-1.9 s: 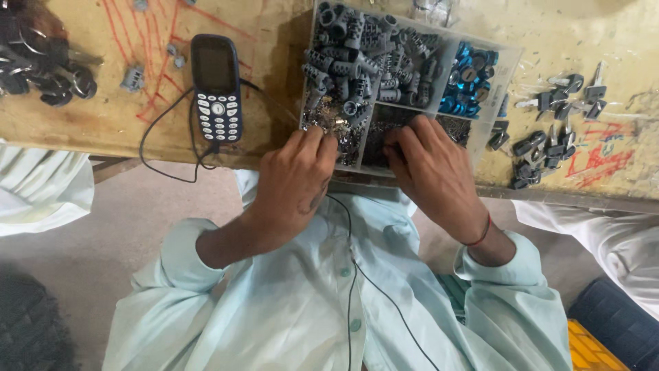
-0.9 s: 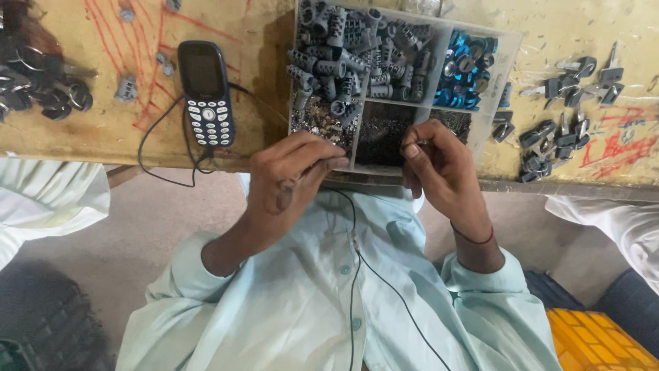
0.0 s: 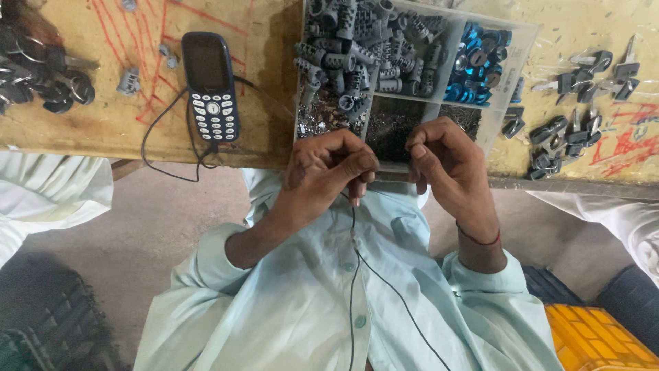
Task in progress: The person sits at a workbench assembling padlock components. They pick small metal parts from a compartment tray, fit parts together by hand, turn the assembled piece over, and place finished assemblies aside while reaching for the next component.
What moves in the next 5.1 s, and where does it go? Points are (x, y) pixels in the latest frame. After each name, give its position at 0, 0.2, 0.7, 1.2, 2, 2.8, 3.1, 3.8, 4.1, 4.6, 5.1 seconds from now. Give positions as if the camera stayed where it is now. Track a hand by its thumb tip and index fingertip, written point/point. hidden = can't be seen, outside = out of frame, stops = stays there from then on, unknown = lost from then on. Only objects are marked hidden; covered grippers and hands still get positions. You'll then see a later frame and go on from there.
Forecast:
left hand: (368, 157)/(368, 165) (360, 156)/(352, 175) (331, 164)/(328, 148) (314, 160)/(326, 141) (324, 141)/(327, 133) (359, 159)/(353, 147) (388, 160)/(397, 141) (393, 162)/(393, 151) (390, 162)/(389, 152) (412, 160)/(420, 154) (403, 163)/(408, 154)
right hand: (418, 148)/(416, 144) (417, 150)/(417, 146) (405, 153)/(407, 153) (406, 156)/(409, 154) (418, 144)/(421, 147) (415, 146)/(407, 147) (414, 150)/(399, 152) (415, 146)/(416, 131) (452, 136)/(459, 130) (425, 166)/(430, 161) (420, 162)/(424, 157)

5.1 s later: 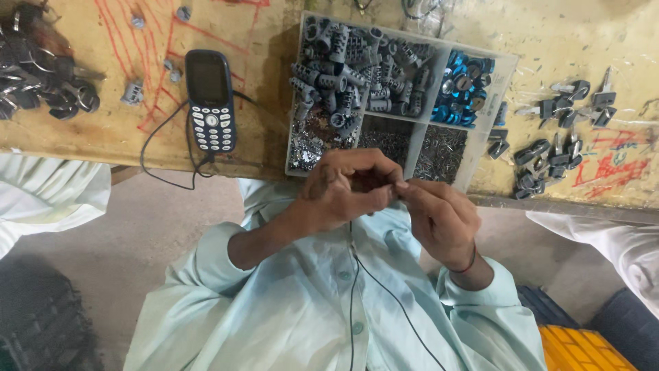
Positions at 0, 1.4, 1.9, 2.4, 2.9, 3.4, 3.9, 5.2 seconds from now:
black-headed key bunch: (497, 143) (497, 143) (497, 143) (497, 143) (497, 143) (497, 143) (497, 143) (458, 155)
grey slotted lock cylinder: hidden hidden (407, 167) (400, 169) (400, 175) (400, 180) hidden (415, 168)
blue metal cap: hidden hidden hidden hidden hidden (414, 183) hidden (429, 170)
left hand: (392, 194)/(397, 184) (369, 180)/(375, 178) (386, 179)/(379, 179) (393, 175)/(386, 165) (383, 180)/(387, 168) (389, 194)/(396, 183) (403, 205)/(408, 201) (411, 174)/(422, 152)
right hand: (410, 191)/(413, 187) (411, 118)/(416, 97) (420, 166)/(410, 156) (417, 171)/(410, 160) (457, 92)/(463, 88) (425, 195)/(417, 174) (435, 183)/(430, 176) (449, 172)/(493, 168)

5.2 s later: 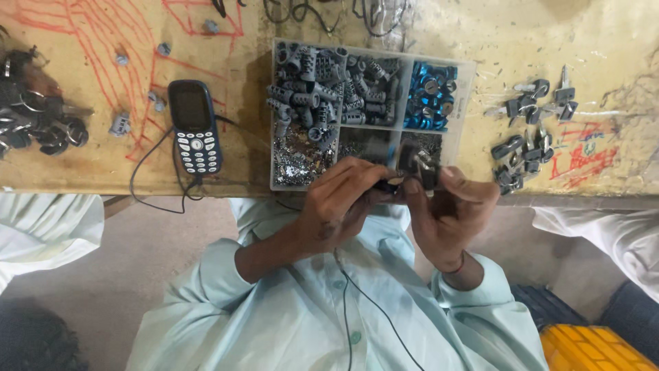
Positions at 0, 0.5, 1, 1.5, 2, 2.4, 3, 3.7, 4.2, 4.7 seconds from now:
black-headed key bunch: (424, 170) (394, 176) hidden hidden hidden hidden hidden hidden hidden hidden
grey slotted lock cylinder: (383, 187) (369, 182) hidden hidden hidden hidden hidden hidden hidden hidden
blue metal cap: (395, 188) (383, 181) hidden hidden hidden hidden hidden hidden hidden hidden
left hand: (381, 192)/(386, 172) (375, 192)/(376, 170) (305, 184)/(308, 163) (313, 184)/(305, 176) (331, 190)/(335, 182) (359, 197)/(368, 184) (362, 184)/(364, 173) (366, 194)/(367, 185) (370, 195)/(369, 187) (371, 190)/(376, 181)
right hand: (419, 186)/(457, 180) (370, 206)/(394, 166) (366, 180)/(373, 166) (361, 178)/(361, 166) (377, 176)/(376, 175) (380, 192)/(378, 191) (418, 164)/(422, 157) (409, 168)/(413, 158) (422, 165)/(424, 156) (389, 192)/(392, 187)

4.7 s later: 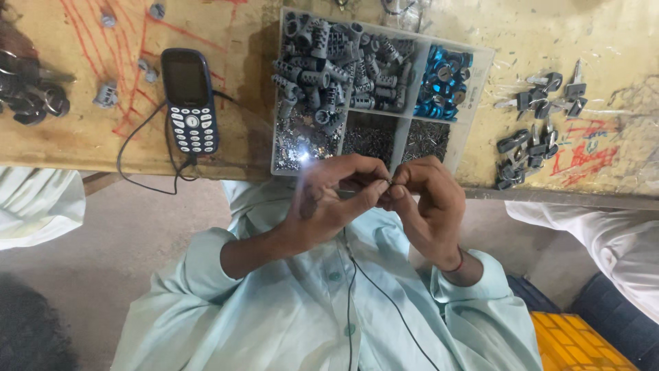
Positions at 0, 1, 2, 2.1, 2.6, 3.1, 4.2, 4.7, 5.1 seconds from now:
grey slotted lock cylinder: hidden hidden (369, 166) (375, 151) (379, 157) (383, 164) (389, 173) (381, 182) (374, 188)
blue metal cap: hidden hidden hidden hidden (449, 83) (410, 171) (402, 173) (394, 182) (388, 190)
black-headed key bunch: (527, 99) (527, 99) (527, 99) (527, 99) (527, 99) (527, 99) (449, 192) (410, 206) (406, 200)
left hand: (380, 186)/(385, 177) (344, 170)/(348, 166) (360, 166)/(354, 163) (362, 165)/(362, 148) (361, 169)/(363, 158) (373, 178)/(370, 176) (394, 177)/(403, 154) (368, 199)/(378, 187) (378, 202)/(384, 160)
right hand: (396, 188)/(399, 183) (387, 115)/(395, 99) (387, 169)/(375, 154) (380, 164)/(380, 144) (447, 74)/(458, 74) (425, 164)/(421, 157) (469, 165)/(465, 158) (409, 205)/(381, 167) (397, 210)/(409, 143)

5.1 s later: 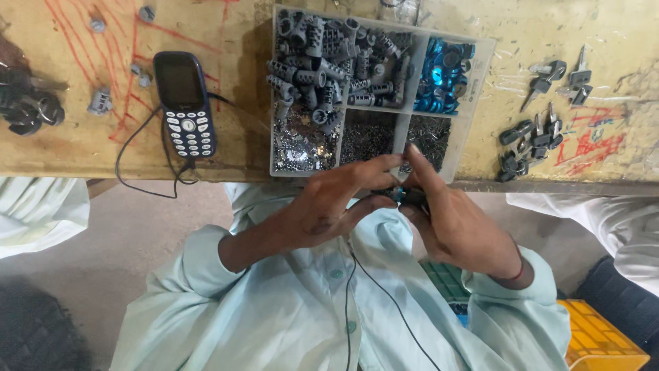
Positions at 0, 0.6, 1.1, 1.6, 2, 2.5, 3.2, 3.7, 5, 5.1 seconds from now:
grey slotted lock cylinder: (385, 194) (390, 191) (376, 197) (382, 193) (387, 189) (395, 184) (394, 192) (393, 164) (486, 134) (486, 125)
blue metal cap: (398, 195) (398, 190) (383, 195) hidden hidden hidden hidden hidden (500, 142) (496, 133)
black-headed key bunch: (414, 197) (413, 196) (402, 203) (404, 211) (401, 214) (400, 206) (402, 214) (395, 189) (515, 150) (507, 144)
left hand: (389, 207)/(395, 168) (394, 199)/(398, 177) (385, 200)/(391, 183) (384, 214)/(414, 136) (388, 211)/(420, 168) (384, 196)/(399, 115) (389, 201)/(393, 169) (386, 171)/(390, 152) (389, 191)/(389, 139) (361, 167)/(360, 128)
right hand: (407, 212)/(419, 149) (409, 194)/(436, 151) (403, 218)/(421, 156) (408, 202)/(404, 186) (400, 200)/(401, 194) (396, 200)/(396, 161) (403, 191)/(395, 168) (399, 191)/(422, 143) (474, 150)/(488, 129) (499, 129)/(527, 98)

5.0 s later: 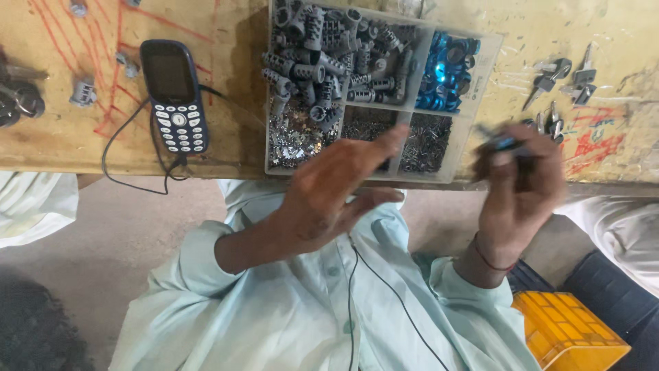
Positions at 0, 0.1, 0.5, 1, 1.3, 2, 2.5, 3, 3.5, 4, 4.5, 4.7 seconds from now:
grey slotted lock cylinder: (489, 135) (489, 125) (490, 87) stops
blue metal cap: (504, 143) (500, 134) (487, 98) stops
black-headed key bunch: (518, 153) (511, 146) (484, 120) stops
left hand: (391, 195)/(392, 142) (362, 169)/(362, 129) (303, 170)/(301, 164) (299, 171)/(293, 166) (298, 170)/(298, 158) (313, 171)/(318, 156) (358, 179)/(362, 164) (361, 179)/(364, 167) (367, 186)/(369, 167) (358, 185)/(362, 172) (365, 178)/(369, 167) (377, 184)/(382, 177)
right hand: (477, 152)/(492, 130) (504, 131)/(534, 99) (373, 167)/(378, 157) (365, 164)/(367, 152) (362, 158)/(364, 148) (385, 166)/(385, 163) (387, 175)/(376, 176) (386, 176)/(382, 172) (387, 179)/(384, 171) (375, 176)/(381, 139) (422, 161)/(428, 155) (399, 183)/(407, 172)

